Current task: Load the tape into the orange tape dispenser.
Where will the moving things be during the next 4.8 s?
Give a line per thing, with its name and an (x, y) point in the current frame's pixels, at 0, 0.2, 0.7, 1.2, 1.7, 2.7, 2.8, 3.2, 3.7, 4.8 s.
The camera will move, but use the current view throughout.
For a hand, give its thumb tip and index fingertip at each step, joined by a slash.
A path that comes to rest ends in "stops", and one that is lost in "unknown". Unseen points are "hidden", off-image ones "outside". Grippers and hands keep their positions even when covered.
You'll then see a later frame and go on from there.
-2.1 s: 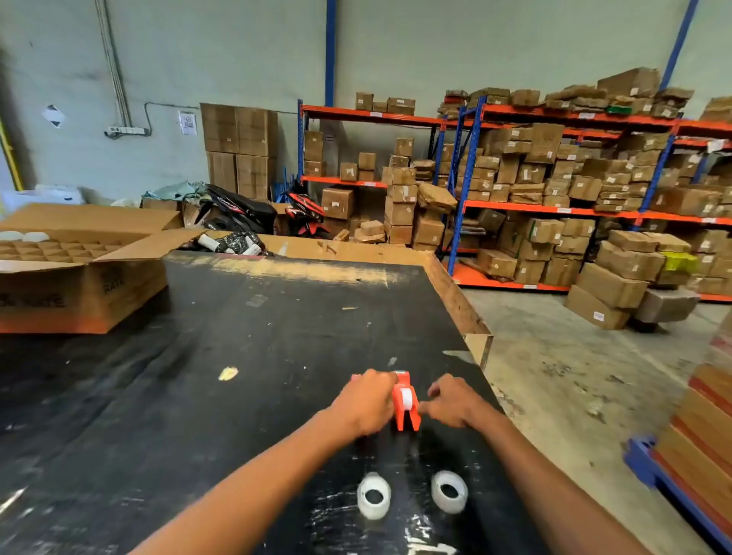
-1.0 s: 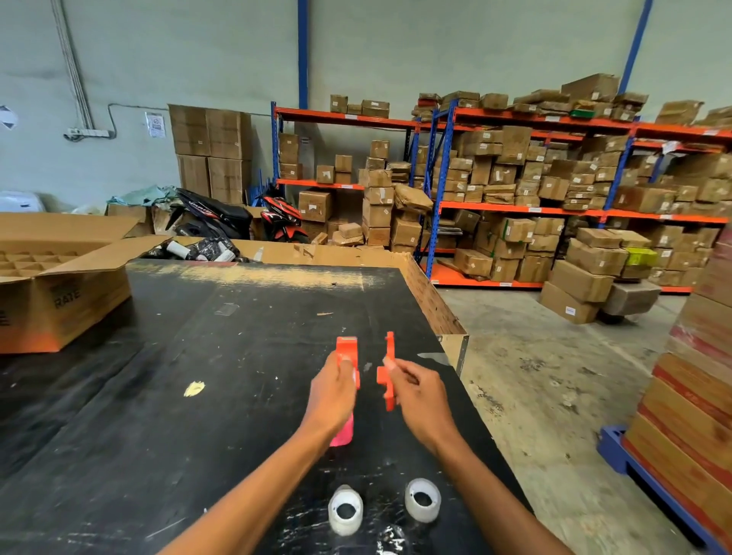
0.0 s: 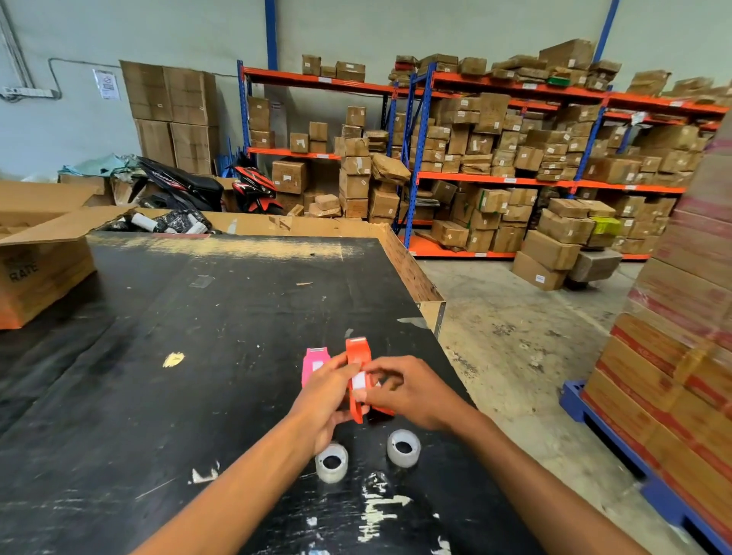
orange tape dispenser body: (358, 375) (353, 376) (358, 385) (336, 384) (322, 383) (313, 372) (315, 371) (313, 371) (310, 364) (314, 350)
orange dispenser side cover: (383, 407) (383, 407) (383, 407) (383, 407) (383, 407) (336, 359) (335, 359) (334, 361) (327, 359) (329, 353)
clear tape roll: (403, 447) (403, 447) (405, 449) (363, 388) (337, 377) (317, 378) (318, 377) (315, 379) (314, 375) (317, 363)
empty white tape core: (359, 383) (390, 385) (450, 453) stops
left hand: (362, 362)/(376, 359) (355, 359)/(363, 349) (355, 357)/(374, 379) (340, 369)/(339, 363) (326, 363)/(327, 362) (306, 354)/(312, 346) (310, 350)/(316, 346) (308, 349)/(315, 339) (306, 344)/(311, 329) (307, 328)/(312, 310)
right hand: (354, 395)/(351, 377) (382, 400)/(383, 388) (411, 455)/(414, 416) (363, 407)/(363, 363) (335, 402)/(337, 375) (336, 362)/(329, 349) (334, 362)/(328, 346) (329, 368)/(321, 355) (329, 363)/(314, 364) (328, 326)/(319, 305)

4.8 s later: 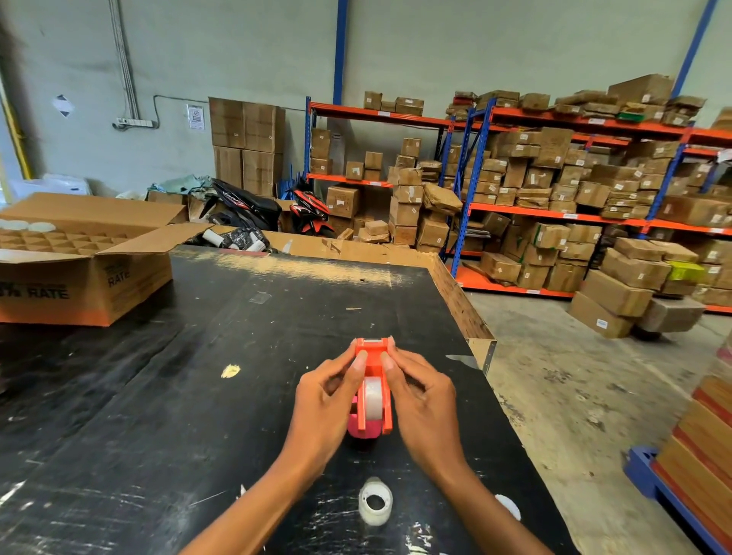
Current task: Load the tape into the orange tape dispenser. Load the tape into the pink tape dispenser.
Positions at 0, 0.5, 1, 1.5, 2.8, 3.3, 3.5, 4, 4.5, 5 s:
orange tape dispenser body: (369, 383) (376, 388) (370, 384) (370, 404) (394, 424) (442, 403) (442, 401) (434, 402) (421, 396) (421, 396)
orange dispenser side cover: (387, 389) (387, 394) (381, 388) (384, 418) (407, 429) (453, 409) (450, 409) (443, 409) (431, 403) (431, 403)
clear tape roll: (373, 398) (376, 399) (370, 393) (371, 410) (383, 434) (437, 407) (434, 405) (427, 407) hidden hidden
left hand: (365, 360)/(369, 341) (373, 364)/(374, 348) (358, 357)/(370, 347) (366, 372)/(381, 374) (400, 411)/(401, 390) (432, 379)/(436, 391) (438, 375)/(441, 404) (427, 379)/(431, 402) (372, 435)/(372, 380) (379, 430)/(365, 403)
right hand: (386, 360)/(378, 338) (363, 410)/(358, 379) (364, 407)/(357, 378) (367, 386)/(373, 393) (392, 364)/(389, 387) (443, 385)/(428, 403) (440, 390)/(435, 416) (431, 389)/(424, 413) (379, 400)/(372, 399) (374, 397)/(375, 388)

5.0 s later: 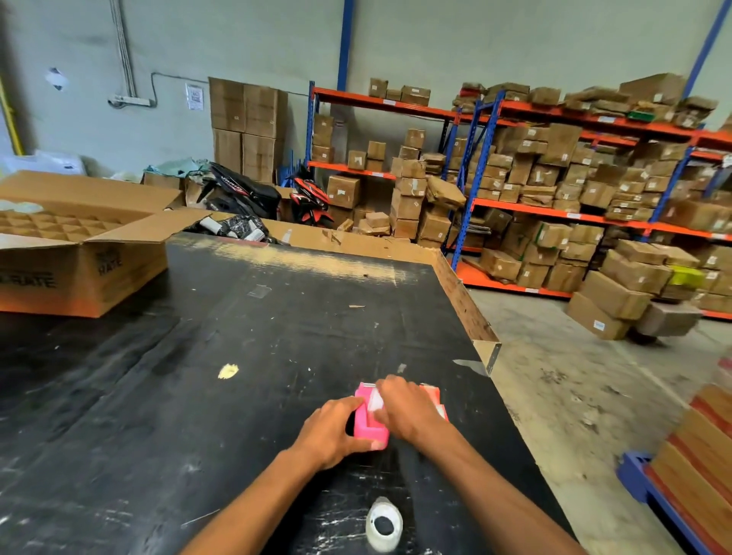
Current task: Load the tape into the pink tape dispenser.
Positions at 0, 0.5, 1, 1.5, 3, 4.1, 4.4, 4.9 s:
clear tape roll: (384, 525) (384, 525) (384, 525) (384, 525) (368, 473) (358, 431) (367, 416) (377, 395)
empty white tape core: (375, 402) (401, 410) (398, 427) (399, 436) (427, 542) stops
small clear tape spindle: hidden hidden (392, 429) (393, 437) (336, 465) (360, 433) hidden hidden
left hand: (387, 444)/(371, 413) (396, 402)/(403, 420) (397, 424)/(403, 439) (397, 434)/(404, 447) (330, 464)/(340, 454) (362, 432)/(365, 430) (374, 427)/(375, 412) (358, 415)/(363, 382)
right hand: (382, 407)/(383, 397) (392, 430)/(386, 396) (395, 438)/(394, 421) (395, 449)/(395, 420) (366, 476)/(366, 474) (356, 453)/(355, 416) (379, 426)/(373, 395) (373, 387)/(382, 372)

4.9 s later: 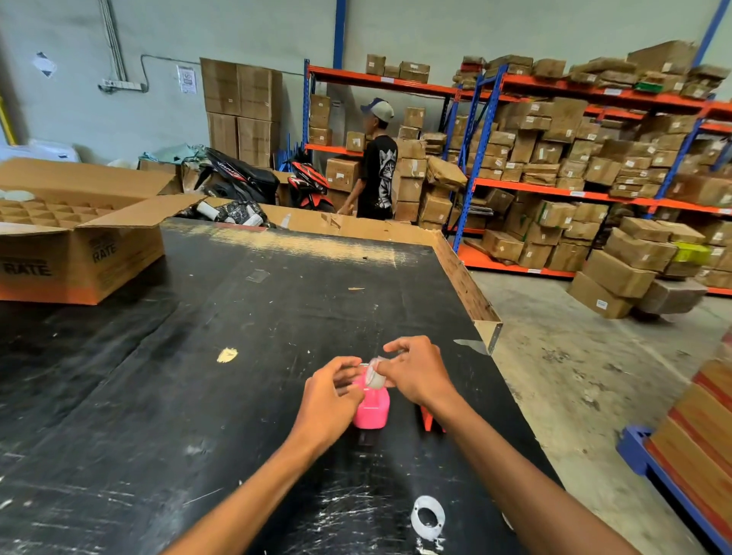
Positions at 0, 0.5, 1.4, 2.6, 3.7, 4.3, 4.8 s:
clear tape roll: (375, 374) (371, 387) (370, 391) (373, 392) (373, 389) (373, 389) hidden
empty white tape core: (518, 509) (518, 509) (518, 509) (518, 509) (518, 509) (516, 511) (350, 428)
empty white tape core: (428, 517) (428, 517) (428, 517) (428, 517) (428, 517) (427, 511) (286, 422)
left hand: (356, 395)/(361, 362) (375, 398)/(372, 380) (372, 397)/(364, 373) (366, 398)/(369, 378) (374, 388)/(372, 366) (451, 537)/(446, 494) (295, 427)/(302, 412)
right hand: (371, 366)/(380, 352) (367, 386)/(372, 374) (368, 386)/(371, 384) (372, 365)/(369, 367) (427, 368)/(428, 378) (509, 532)/(508, 492) (349, 445)/(354, 422)

